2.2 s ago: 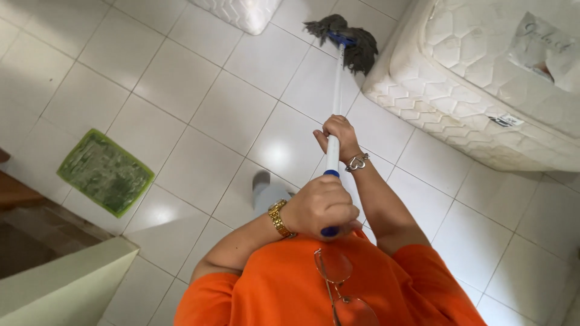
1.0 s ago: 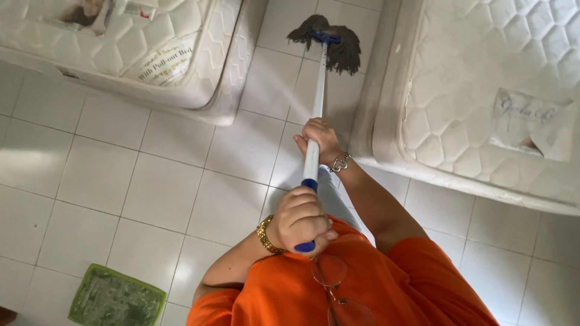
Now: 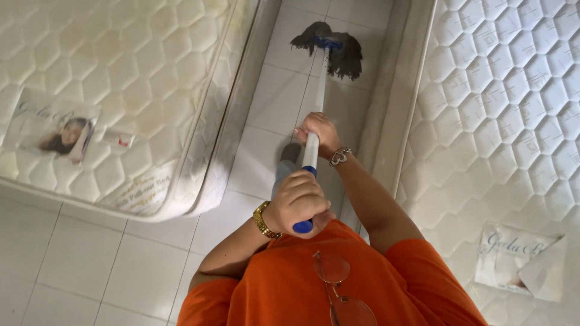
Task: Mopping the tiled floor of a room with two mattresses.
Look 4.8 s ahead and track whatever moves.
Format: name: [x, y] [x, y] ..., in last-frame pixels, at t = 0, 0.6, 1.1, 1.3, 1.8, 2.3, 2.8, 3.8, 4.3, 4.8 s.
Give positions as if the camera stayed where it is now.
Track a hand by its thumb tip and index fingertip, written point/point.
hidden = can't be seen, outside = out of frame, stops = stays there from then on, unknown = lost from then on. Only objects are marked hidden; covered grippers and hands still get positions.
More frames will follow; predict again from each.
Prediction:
string mop with white and blue handle: [319, 104] outside outside outside [354, 2] [340, 50] [266, 231] [274, 103] [257, 60] [235, 4]
left hand: [335, 208]/[324, 206] [341, 12]/[338, 7] [336, 25]/[330, 21] [383, 64]/[372, 57] [388, 57]/[382, 54] [354, 132]/[353, 125] outside [282, 192]/[274, 186] [280, 147]/[273, 145] [202, 85]/[187, 72]
right hand: [296, 129]/[309, 132] [321, 65]/[331, 44] [314, 50]/[328, 10] [305, 64]/[313, 56] [329, 46]/[338, 44] [315, 96]/[325, 93] [246, 277]/[251, 267] [266, 138]/[267, 130] [293, 103]/[292, 88] [257, 35]/[258, 43]

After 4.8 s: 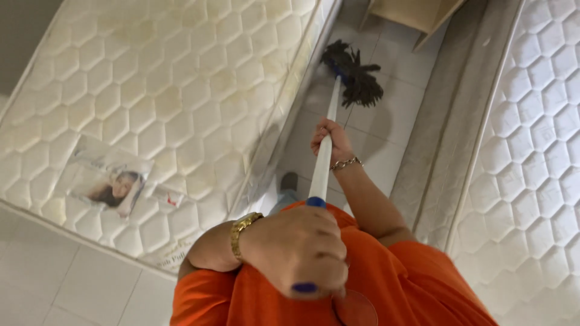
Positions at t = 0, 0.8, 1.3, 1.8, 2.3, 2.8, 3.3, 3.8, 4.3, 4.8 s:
string mop with white and blue handle: [330, 122] [338, 11] outside [338, 29] [312, 93] [345, 170] [350, 248] outside outside outside
left hand: [347, 292]/[331, 273] [349, 72]/[339, 51] [361, 10]/[360, 1] [335, 102]/[336, 94] [318, 207]/[309, 189] [382, 319]/[379, 315] outside outside outside outside
right hand: [324, 117]/[325, 126] [341, 27]/[331, 29] [337, 52]/[334, 57] [328, 75]/[335, 70] [302, 119]/[311, 103] [327, 178]/[337, 177] [329, 237]/[340, 237] outside outside outside

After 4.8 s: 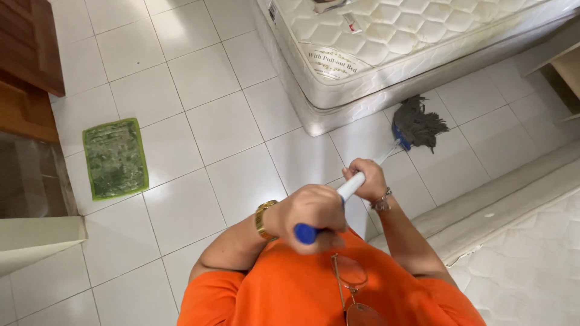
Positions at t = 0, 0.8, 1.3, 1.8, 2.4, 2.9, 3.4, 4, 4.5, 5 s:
string mop with white and blue handle: [356, 181] [437, 140] [427, 133] [469, 123] [434, 110] [373, 71] [387, 81] [457, 82] [548, 106] outside
left hand: [338, 236]/[335, 232] [396, 188]/[392, 181] [347, 154]/[325, 161] [452, 154]/[447, 141] [386, 144]/[386, 129] [271, 45]/[262, 46] [320, 76]/[319, 62] [396, 72]/[400, 60] [531, 125]/[528, 111] [569, 162]/[577, 152]
right hand: [342, 172]/[352, 174] [386, 155]/[394, 161] [354, 149]/[364, 154] [425, 146]/[454, 133] [360, 151]/[387, 143] [319, 87]/[328, 90] [353, 100]/[355, 105] [399, 101]/[404, 102] [501, 132]/[518, 122] [541, 142]/[535, 140]

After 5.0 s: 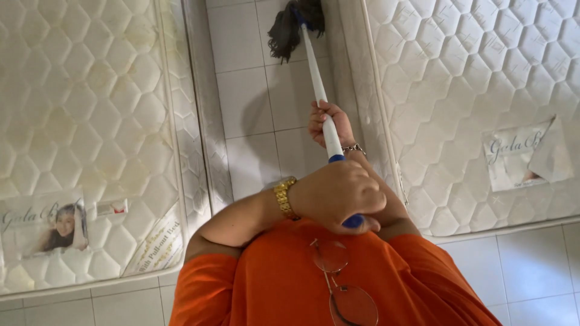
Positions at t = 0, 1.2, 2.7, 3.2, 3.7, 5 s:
string mop with white and blue handle: [321, 98] outside outside [305, 63] [332, 183] outside
left hand: [374, 229]/[365, 209] [337, 0]/outside [343, 70]/[334, 63] [349, 173]/[330, 156] [384, 315]/[375, 310] outside
right hand: [321, 102]/[317, 106] outside [300, 35]/[306, 27] [302, 101]/[307, 92] [325, 200]/[330, 188] outside

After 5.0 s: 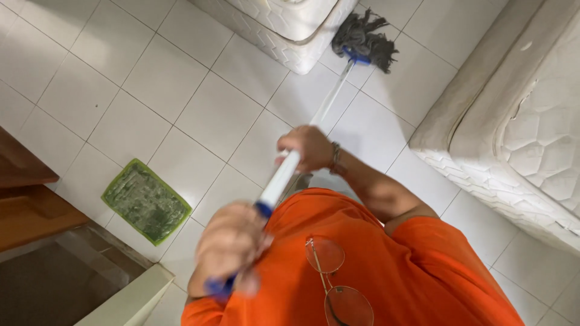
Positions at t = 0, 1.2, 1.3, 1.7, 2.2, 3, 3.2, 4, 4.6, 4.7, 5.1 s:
string mop with white and blue handle: [313, 125] [307, 180] [324, 167] [352, 209] [358, 299] outside outside outside [374, 294] [380, 310] outside
left hand: [257, 277]/[248, 257] outside/[266, 316] outside/[289, 299] outside outside outside outside outside outside outside outside
right hand: [276, 162]/[286, 154] [293, 180]/[300, 178] [305, 170]/[311, 169] [326, 200]/[332, 198] [344, 265]/[351, 263] outside outside outside [336, 291]/[351, 263] [339, 292]/[355, 265] outside

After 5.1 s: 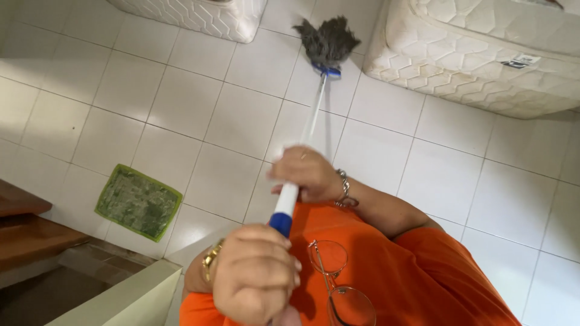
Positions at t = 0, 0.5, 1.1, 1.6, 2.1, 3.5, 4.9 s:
string mop with white and blue handle: [306, 140] [313, 99] [153, 265] [109, 281] [170, 155] [141, 315] [152, 285]
left hand: [300, 318]/[278, 286] [314, 183]/[298, 180] outside outside [152, 260]/[127, 255] outside outside
right hand: [278, 181]/[276, 161] [291, 125]/[295, 122] [151, 283]/[165, 276] [109, 317]/[119, 307] [179, 169]/[184, 170] [148, 300]/[160, 300] [174, 269]/[181, 271]

